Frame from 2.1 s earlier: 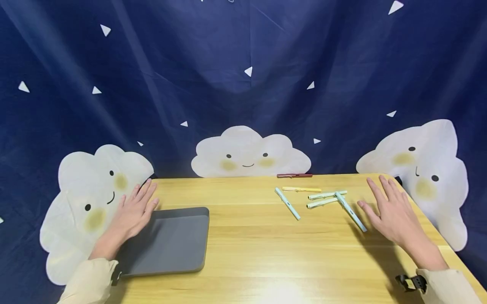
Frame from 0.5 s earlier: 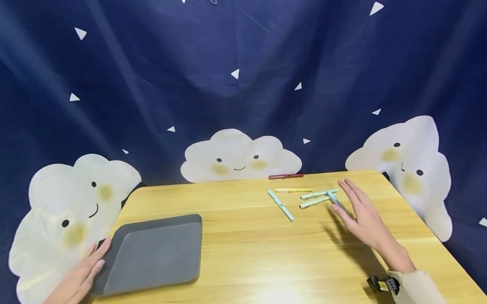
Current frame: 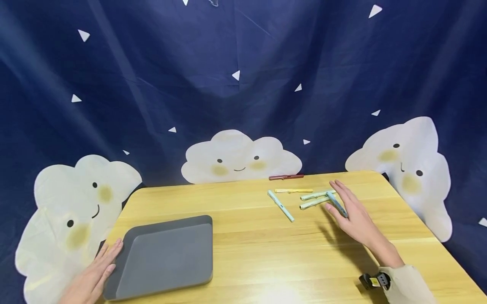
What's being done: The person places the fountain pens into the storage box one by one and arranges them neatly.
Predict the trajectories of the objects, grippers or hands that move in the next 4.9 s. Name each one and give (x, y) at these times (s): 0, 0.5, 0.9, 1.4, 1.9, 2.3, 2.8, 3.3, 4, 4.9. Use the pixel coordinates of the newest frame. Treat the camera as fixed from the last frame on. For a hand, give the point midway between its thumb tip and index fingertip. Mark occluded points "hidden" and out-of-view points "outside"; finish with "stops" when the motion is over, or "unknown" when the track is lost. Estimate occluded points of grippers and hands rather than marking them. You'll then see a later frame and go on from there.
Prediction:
gray rectangular tray: (162, 257) (183, 253) (204, 252) (230, 251) (247, 248) (253, 246) stops
left hand: (115, 257) (136, 255) (158, 250) (183, 245) (199, 240) (204, 239) (207, 238) unknown
right hand: (327, 194) (319, 195) (310, 196) (300, 195) (293, 196) (287, 198) (284, 196) (276, 200) (275, 204) (273, 204)

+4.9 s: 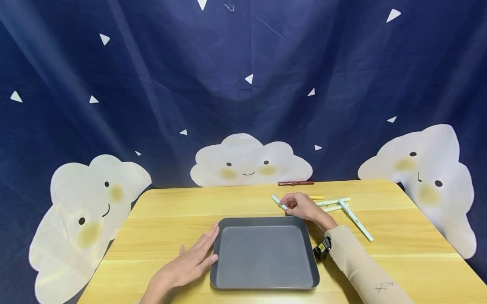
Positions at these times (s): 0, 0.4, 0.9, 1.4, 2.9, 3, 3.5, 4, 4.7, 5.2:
light blue fountain pen: (286, 209) (288, 205) (289, 202) (294, 201) (315, 201) (315, 201) (311, 199) (309, 199) (302, 199) (293, 201)
right hand: (282, 210) (285, 205) (287, 199) (292, 197) (312, 200) (312, 198) (310, 199) (307, 200) (301, 202) (293, 204)

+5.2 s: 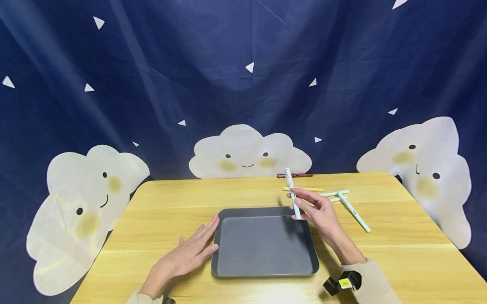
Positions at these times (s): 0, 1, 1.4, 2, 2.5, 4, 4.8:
light blue fountain pen: (293, 193) (281, 201) (276, 206) (264, 214) (256, 222) (237, 240) (232, 243)
right hand: (292, 196) (281, 207) (274, 213) (264, 221) (255, 229) (236, 247) (229, 250)

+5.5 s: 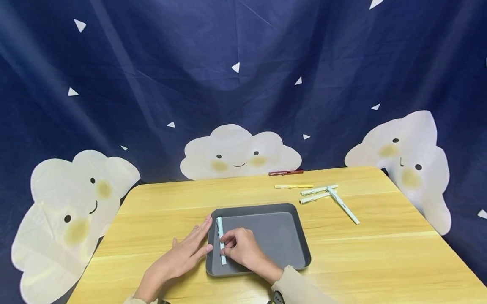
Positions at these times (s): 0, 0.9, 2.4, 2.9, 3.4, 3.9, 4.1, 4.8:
right hand: (219, 248) (219, 248) (253, 232) (266, 223) (281, 210) (297, 200) (303, 197) (324, 192)

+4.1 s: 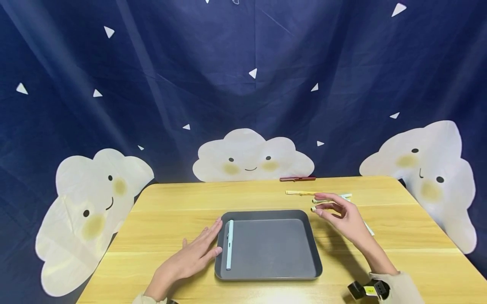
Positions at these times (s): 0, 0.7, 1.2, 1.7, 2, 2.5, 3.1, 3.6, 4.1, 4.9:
light blue fountain pen: (358, 215) (358, 215) (358, 215) (358, 215) (358, 215) (357, 215) (358, 216) (357, 215) (357, 209) (355, 203)
right hand: (316, 204) (337, 200) (351, 200) (359, 205) (359, 207) (355, 213) (353, 216) (354, 215) (357, 210) (352, 201)

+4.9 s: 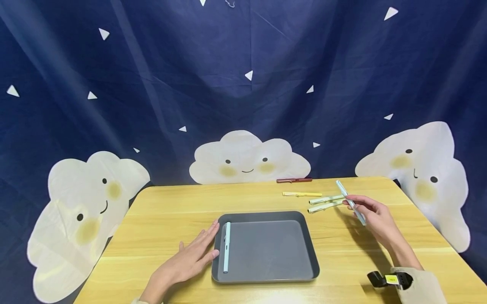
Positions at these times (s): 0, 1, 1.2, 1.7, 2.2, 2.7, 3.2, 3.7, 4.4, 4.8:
light blue fountain pen: (351, 203) (340, 198) (338, 198) (330, 198) (321, 199) (311, 202) (303, 206) (293, 210) (280, 216) (277, 216)
right hand: (348, 202) (339, 200) (337, 200) (330, 201) (321, 205) (312, 210) (304, 213) (294, 219) (281, 225) (278, 225)

